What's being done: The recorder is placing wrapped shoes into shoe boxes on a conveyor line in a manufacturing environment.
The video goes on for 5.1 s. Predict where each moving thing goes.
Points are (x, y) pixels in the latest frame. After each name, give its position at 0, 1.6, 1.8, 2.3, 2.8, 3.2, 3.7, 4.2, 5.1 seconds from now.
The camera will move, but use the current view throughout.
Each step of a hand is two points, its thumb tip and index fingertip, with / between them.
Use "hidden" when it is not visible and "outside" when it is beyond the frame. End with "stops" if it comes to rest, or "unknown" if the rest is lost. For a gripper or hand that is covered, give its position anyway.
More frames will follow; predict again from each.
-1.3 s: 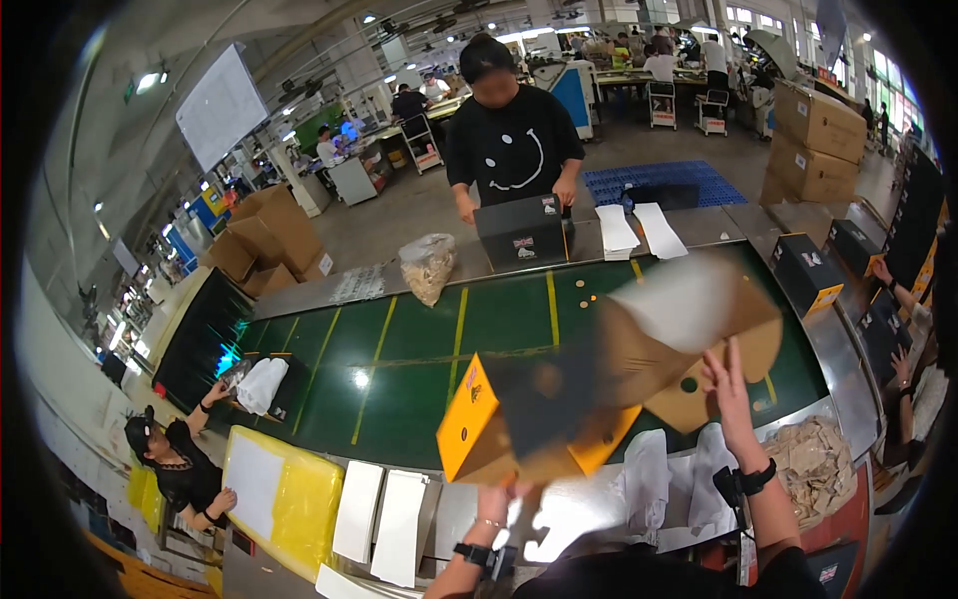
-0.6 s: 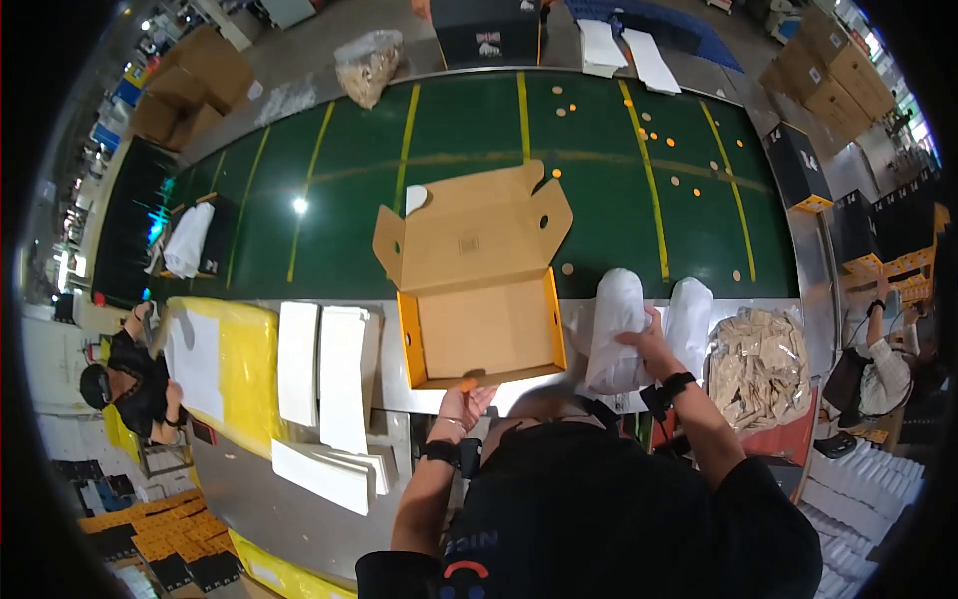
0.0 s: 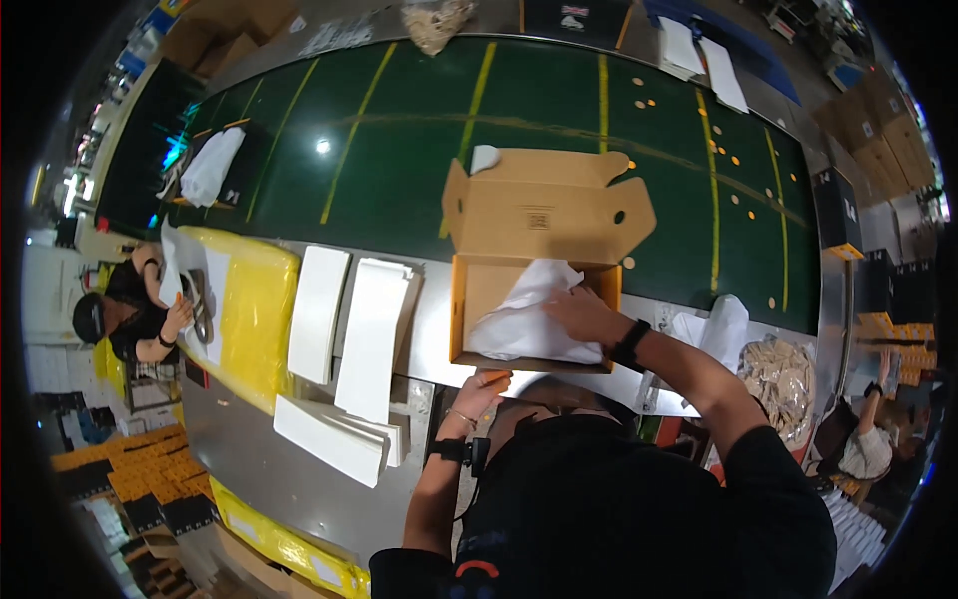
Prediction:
black and orange shoe box: (536, 292) (542, 295) (542, 295) (542, 295) (542, 295) (542, 295) (562, 309) stops
shoe wrapped in white tissue: (531, 317) (569, 353) stops
shoe wrapped in white tissue: (721, 337) (713, 341) (716, 336) (525, 245) (578, 302) (600, 306) stops
small brown desiccant packet: hidden hidden hidden hidden hidden hidden hidden (720, 443) (745, 407)
left hand: (508, 383)/(509, 375) (533, 333)/(525, 330) (552, 340)/(547, 319) (521, 327)/(485, 238) (529, 340)/(563, 299) (473, 312)/(460, 301) (502, 326)/(501, 309) stops
right hand: (564, 322)/(548, 314) (711, 355)/(729, 340) (721, 347)/(722, 330) (551, 331)/(552, 292) (560, 366)/(561, 353) (733, 418)/(742, 413) (723, 439)/(731, 440) (723, 444)/(725, 444) (744, 402)/(740, 403)

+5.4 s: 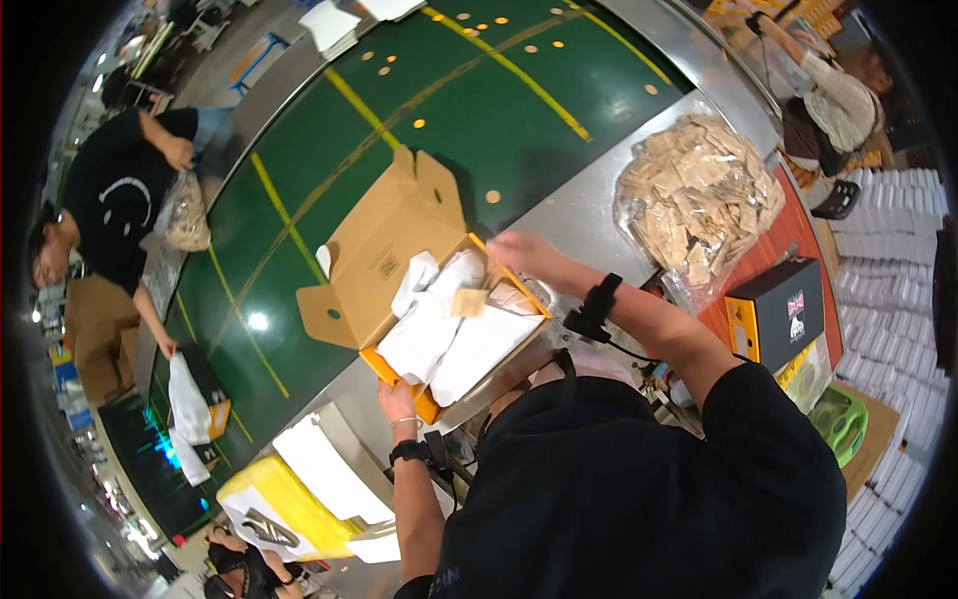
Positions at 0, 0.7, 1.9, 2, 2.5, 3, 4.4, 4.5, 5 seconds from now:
black and orange shoe box: (442, 314) (433, 328) (448, 332) (453, 328) (434, 334) (417, 335) (420, 343) (419, 342) (433, 339)
left hand: (399, 381)/(391, 370) (370, 378)/(364, 379) (397, 356)/(379, 333) (410, 353)/(384, 333) (359, 390)/(367, 371) (358, 357)/(351, 357) (338, 393)/(339, 379) (306, 382)/(309, 363) (403, 364)/(374, 328)
right hand: (493, 252)/(494, 260) (470, 270)/(465, 214) (485, 280)/(494, 240) (489, 283)/(503, 239) (497, 261)/(500, 248) (473, 283)/(480, 258) (495, 285)/(478, 260) (471, 258)/(458, 239) (468, 334)/(440, 297)

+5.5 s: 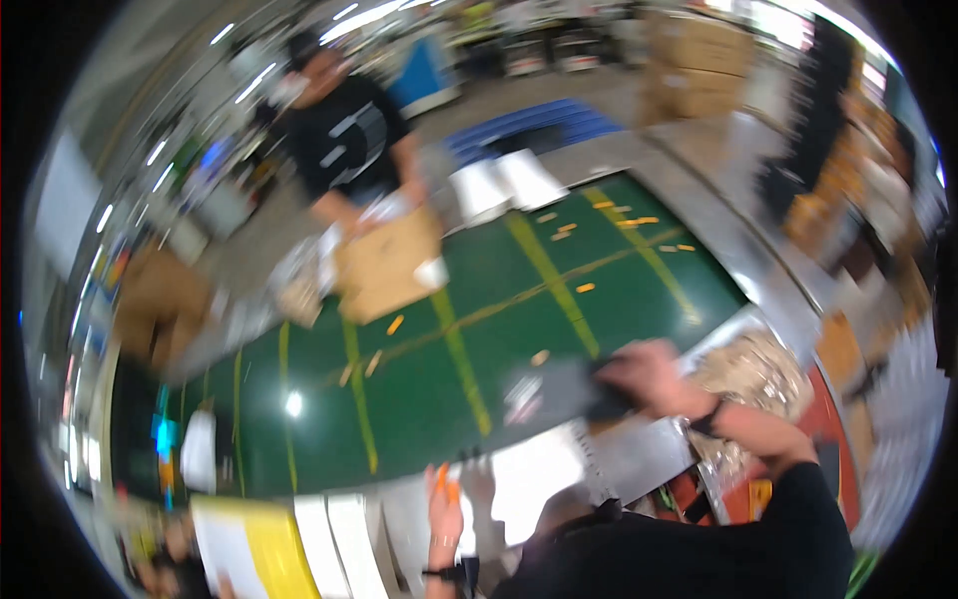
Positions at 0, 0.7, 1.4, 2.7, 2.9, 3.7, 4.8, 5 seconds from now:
black and orange shoe box: (566, 395) (719, 231) hidden hidden hidden hidden hidden hidden
black and orange shoe box: (216, 446) (216, 446) (216, 446) (216, 446) (206, 424) (264, 408) (448, 458) (448, 458)
shoe wrapped in white tissue: hidden (196, 448) (196, 448) (196, 448) (196, 448) (239, 417) (454, 496) (572, 475)
shoe wrapped in white tissue: hidden (205, 455) (205, 455) (205, 455) (205, 455) (255, 403) (496, 499) (619, 474)
left hand: (454, 487)/(448, 470) (504, 499)/(500, 490) (280, 487)/(279, 486) (239, 480)/(245, 479) (226, 480)/(234, 475) (300, 437)/(305, 436) (496, 456)/(473, 447) (592, 490)/(594, 474)
right hand: (618, 414)/(604, 372) (583, 449)/(567, 427) (416, 465)/(413, 449) (381, 479)/(376, 449) (383, 478)/(378, 448) (388, 467)/(374, 438) (537, 448)/(540, 420) (624, 429)/(637, 399)

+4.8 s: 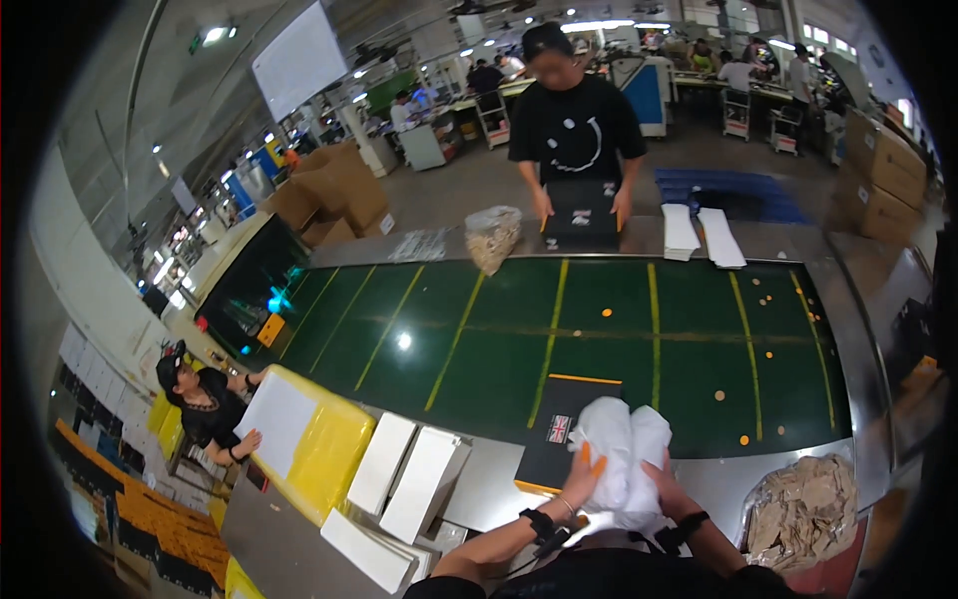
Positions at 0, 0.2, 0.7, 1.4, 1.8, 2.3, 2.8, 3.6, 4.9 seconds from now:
black and orange shoe box: (566, 434) (566, 434) (589, 438) (599, 441) (618, 451) (629, 327) (617, 388) (576, 444) (588, 462)
shoe wrapped in white tissue: (603, 446) (684, 484) (721, 466) (721, 466) (721, 466) (721, 466) (721, 466) (686, 469) (581, 485)
shoe wrapped in white tissue: (645, 458) (723, 496) (762, 485) stops
white cardboard divider strip: hidden hidden hidden hidden hidden hidden hidden (426, 473) (460, 419)
left hand: (607, 456)/(590, 440) (658, 530)/(665, 519) (538, 460)/(543, 464) (589, 453)/(607, 465) (544, 449)/(539, 446) (534, 343)/(536, 337) (543, 436)/(550, 433) (540, 503)/(550, 507) (467, 481)/(466, 467)
right hand: (647, 465)/(659, 446) (713, 492)/(734, 474) (616, 484)/(628, 460) (598, 430)/(614, 386) (714, 460)/(700, 438) (739, 449)/(735, 437) (761, 373)/(764, 349) (688, 484)/(710, 458) (607, 535)/(586, 495)

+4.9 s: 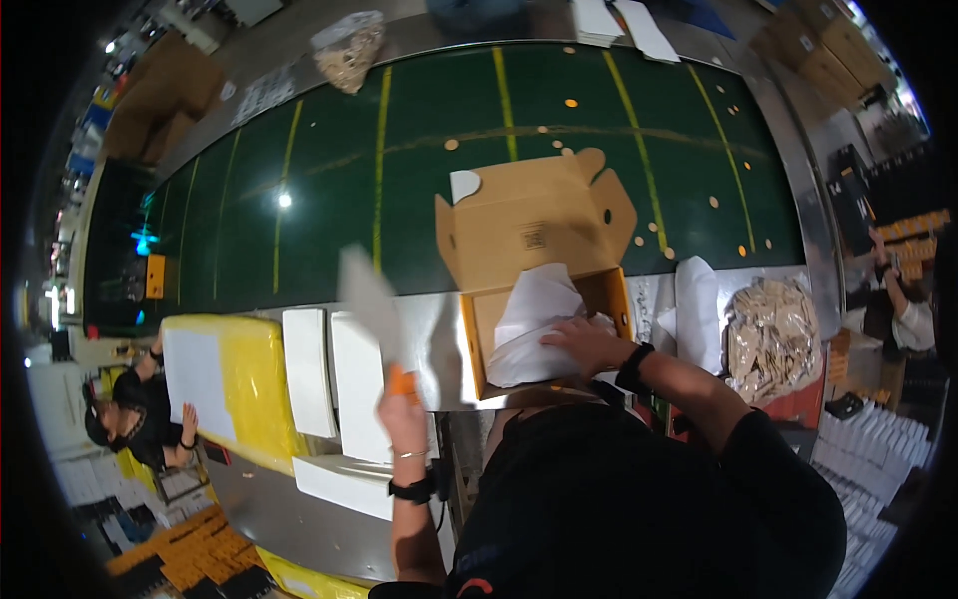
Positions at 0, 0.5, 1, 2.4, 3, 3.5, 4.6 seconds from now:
black and orange shoe box: (543, 307) (543, 307) (543, 307) (538, 323) (534, 323) (550, 312) (575, 320)
shoe wrapped in white tissue: (536, 326) (561, 360) stops
shoe wrapped in white tissue: (698, 311) (695, 309) (631, 276) (560, 311) (560, 311) (560, 311) hidden
white cardboard divider strip: (370, 302) (566, 311) (539, 325) hidden hidden hidden hidden
small brown desiccant packet: hidden hidden hidden hidden (742, 372) (770, 357) hidden
left hand: (412, 380)/(403, 363) (532, 344)/(532, 333) (625, 341)/(605, 277) (469, 339)/(465, 340) (467, 342)/(465, 342) (478, 332)/(475, 333) (490, 343)/(476, 329)
right hand: (586, 380)/(548, 340) (683, 330)/(711, 298) (638, 300)/(650, 252) (747, 387)/(752, 379) (736, 388)/(741, 381) (766, 355)/(766, 355) (657, 338)/(671, 298)

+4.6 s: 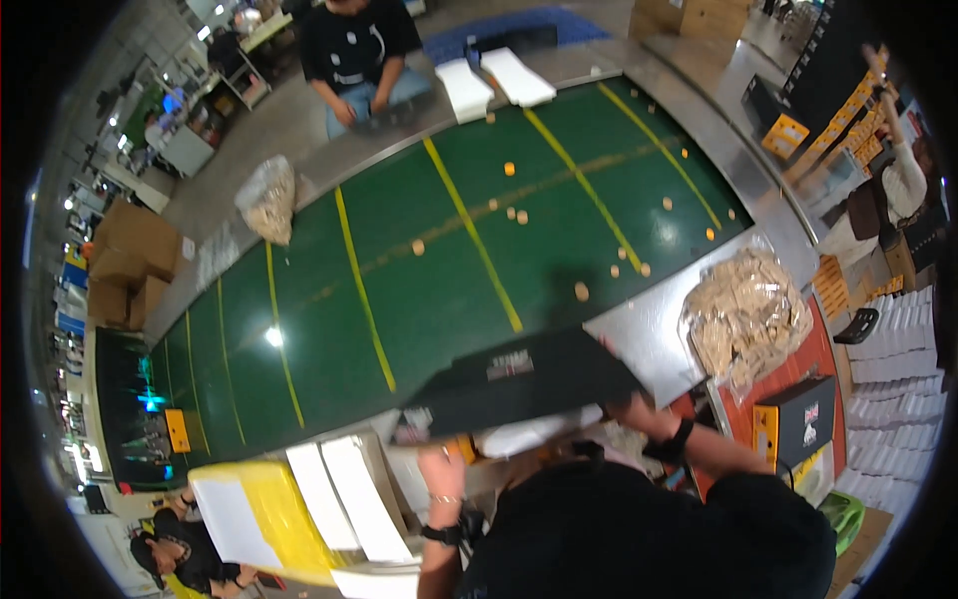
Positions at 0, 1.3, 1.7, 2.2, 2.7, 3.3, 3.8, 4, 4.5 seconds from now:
black and orange shoe box: (516, 397) (523, 403) (535, 393) (521, 399) (531, 398) (521, 403) (515, 406) (523, 405) (532, 384)
left hand: (453, 439)/(439, 430) (457, 435)/(468, 428) (480, 411)/(455, 408) (446, 422)/(446, 429) (456, 428)/(452, 431) (454, 444)/(450, 447) (449, 398)/(439, 374) (490, 429)/(480, 402) (457, 418)/(436, 391)
right hand: (601, 384)/(602, 342) (611, 364)/(588, 369) (640, 318)/(611, 324) (642, 330)/(617, 333) (641, 329)/(616, 341) (635, 330)/(609, 346) (562, 366)/(552, 338) (560, 412)/(548, 376) (599, 391)/(564, 368)

